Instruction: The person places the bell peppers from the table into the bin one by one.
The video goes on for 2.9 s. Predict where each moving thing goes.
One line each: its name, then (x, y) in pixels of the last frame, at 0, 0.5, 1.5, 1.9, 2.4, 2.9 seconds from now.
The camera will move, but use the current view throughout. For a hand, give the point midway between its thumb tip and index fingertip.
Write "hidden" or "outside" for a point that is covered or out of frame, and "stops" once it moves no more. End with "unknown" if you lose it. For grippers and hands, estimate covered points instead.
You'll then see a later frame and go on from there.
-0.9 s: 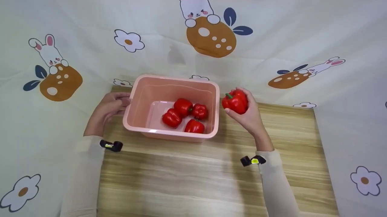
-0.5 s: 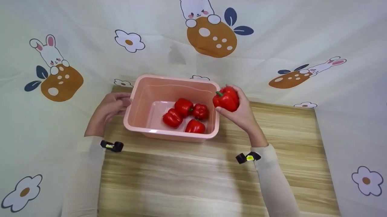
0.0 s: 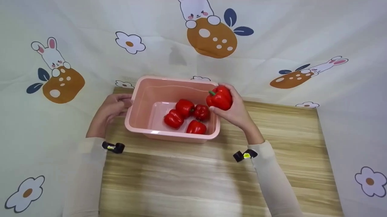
red bell pepper: (220, 98) (212, 94) (202, 96) (186, 118) stops
right hand: (211, 97) (206, 94) (196, 99) (195, 96) (209, 97) (223, 103)

